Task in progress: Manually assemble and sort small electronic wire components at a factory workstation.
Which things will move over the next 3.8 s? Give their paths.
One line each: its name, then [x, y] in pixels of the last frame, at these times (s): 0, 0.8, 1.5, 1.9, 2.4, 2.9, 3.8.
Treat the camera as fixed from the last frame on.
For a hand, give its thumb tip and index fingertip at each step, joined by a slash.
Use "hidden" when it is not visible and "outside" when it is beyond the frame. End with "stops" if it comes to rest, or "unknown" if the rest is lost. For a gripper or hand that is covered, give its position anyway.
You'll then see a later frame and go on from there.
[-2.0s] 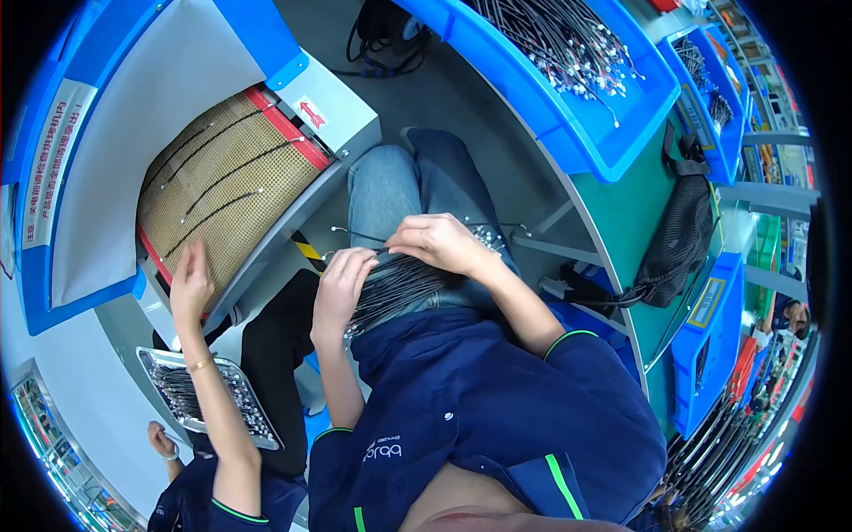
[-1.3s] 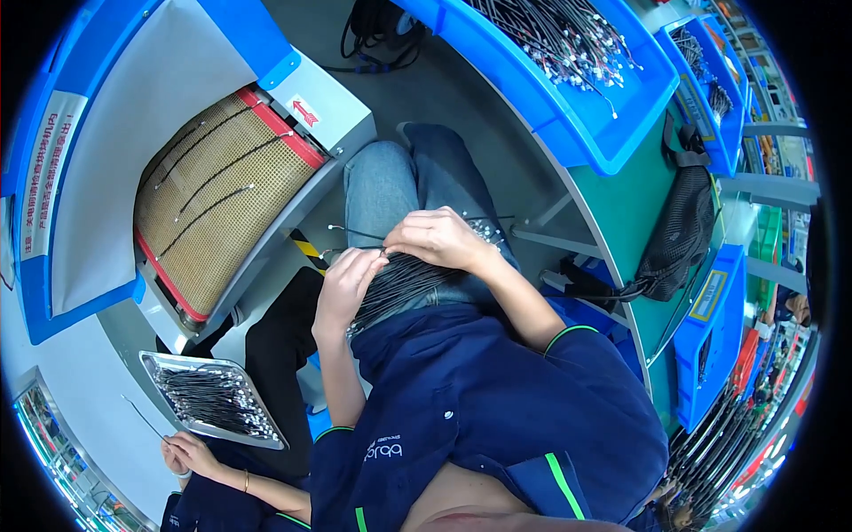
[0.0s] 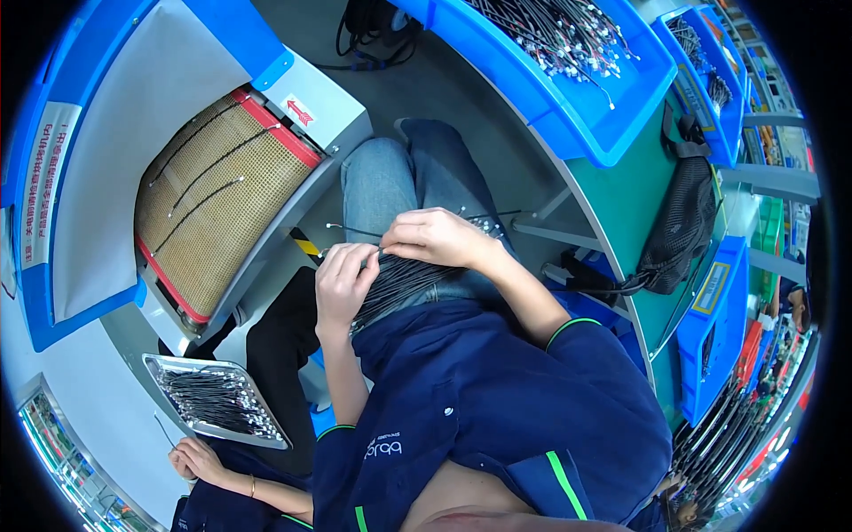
black cable with white connectors: [429, 226] [426, 220] [409, 219] [387, 218] [369, 225] stops
left hand: [373, 253]/[370, 246] [358, 248]/[354, 246] [329, 256]/[325, 253] [318, 261]/[311, 258] [290, 273]/[285, 270] [284, 280]/[278, 277] [282, 282]/[277, 279]
right hand: [391, 251]/[389, 241] [411, 232]/[404, 218] [426, 213]/[429, 205] [437, 204]/[436, 194] [446, 195]/[444, 188] [451, 196]/[447, 186] [447, 205]/[450, 197]

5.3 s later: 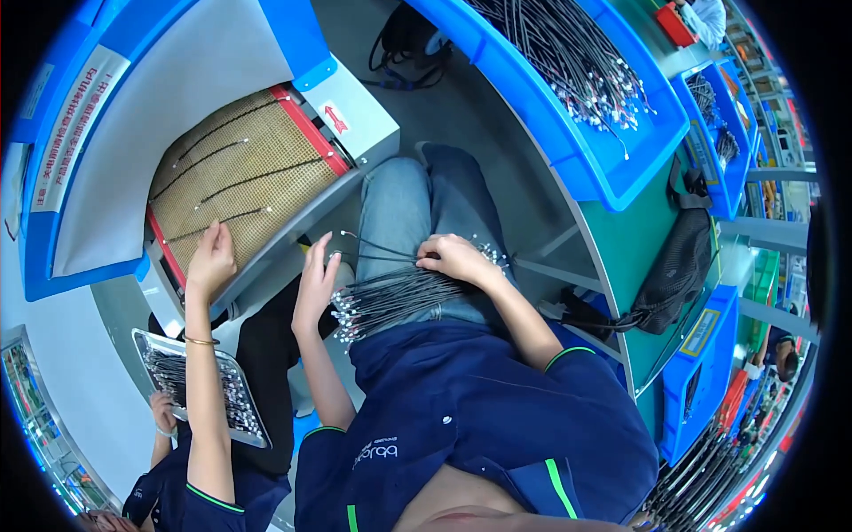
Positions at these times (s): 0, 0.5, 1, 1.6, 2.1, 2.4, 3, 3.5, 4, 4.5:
black cable with white connectors: [410, 257] [420, 258] [432, 234] [479, 237] [481, 260] [467, 263] [478, 256] [477, 251] [444, 237] [445, 244]
left hand: [336, 252]/[328, 233] [352, 265]/[350, 252] [369, 272]/[370, 269] [405, 276]/[405, 273] [426, 272]/[423, 263] [422, 278]/[423, 271] [428, 270]/[427, 262] [421, 269]/[422, 265] [359, 272]/[356, 268] [352, 281]/[349, 277]
right hand: [419, 265]/[422, 255] [434, 261]/[432, 253] [452, 243]/[445, 232] [497, 244]/[487, 233] [451, 265]/[445, 257] [444, 273]/[440, 262] [446, 272]/[442, 263] [448, 266]/[449, 258] [509, 233]/[509, 224] [524, 235]/[523, 224]

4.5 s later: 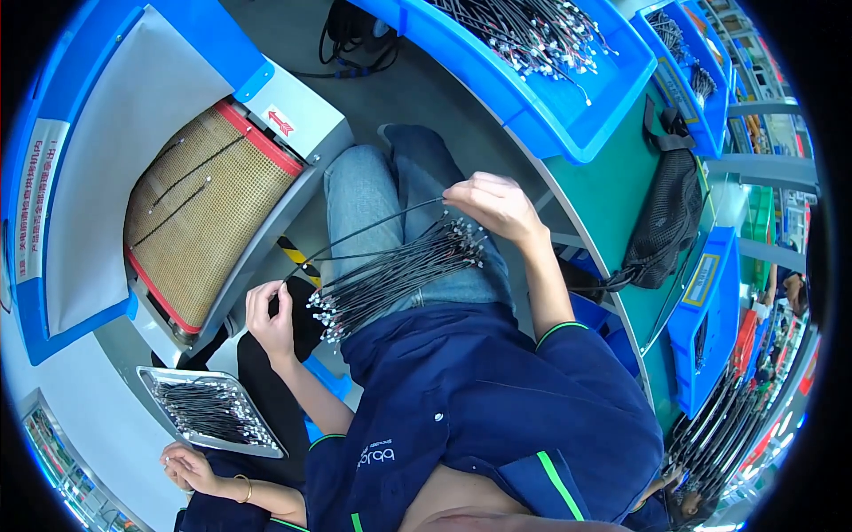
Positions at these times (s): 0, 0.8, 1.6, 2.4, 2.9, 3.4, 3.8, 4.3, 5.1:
black cable with white connectors: [363, 230] [359, 236] [198, 204] [194, 184] stops
black cable with white connectors: [373, 254] [373, 254] [373, 254] [373, 254] [373, 254] [373, 254] [372, 251] [372, 237] [388, 239]
left hand: [283, 286]/[277, 283] [275, 292]/[271, 290] [158, 242]/[154, 238] [157, 260]/[154, 244] [165, 436]/[155, 426] [284, 374]/[282, 342] [260, 286]/[253, 270] [288, 276]/[291, 270] [322, 266]/[322, 261]
right hand: [453, 203]/[445, 190] [447, 210]/[445, 200] [257, 183]/[257, 169] [279, 345]/[289, 349] [314, 412]/[304, 399] [324, 383]/[321, 372] [372, 257]/[373, 247] [357, 239]/[355, 232] [340, 262]/[327, 254]

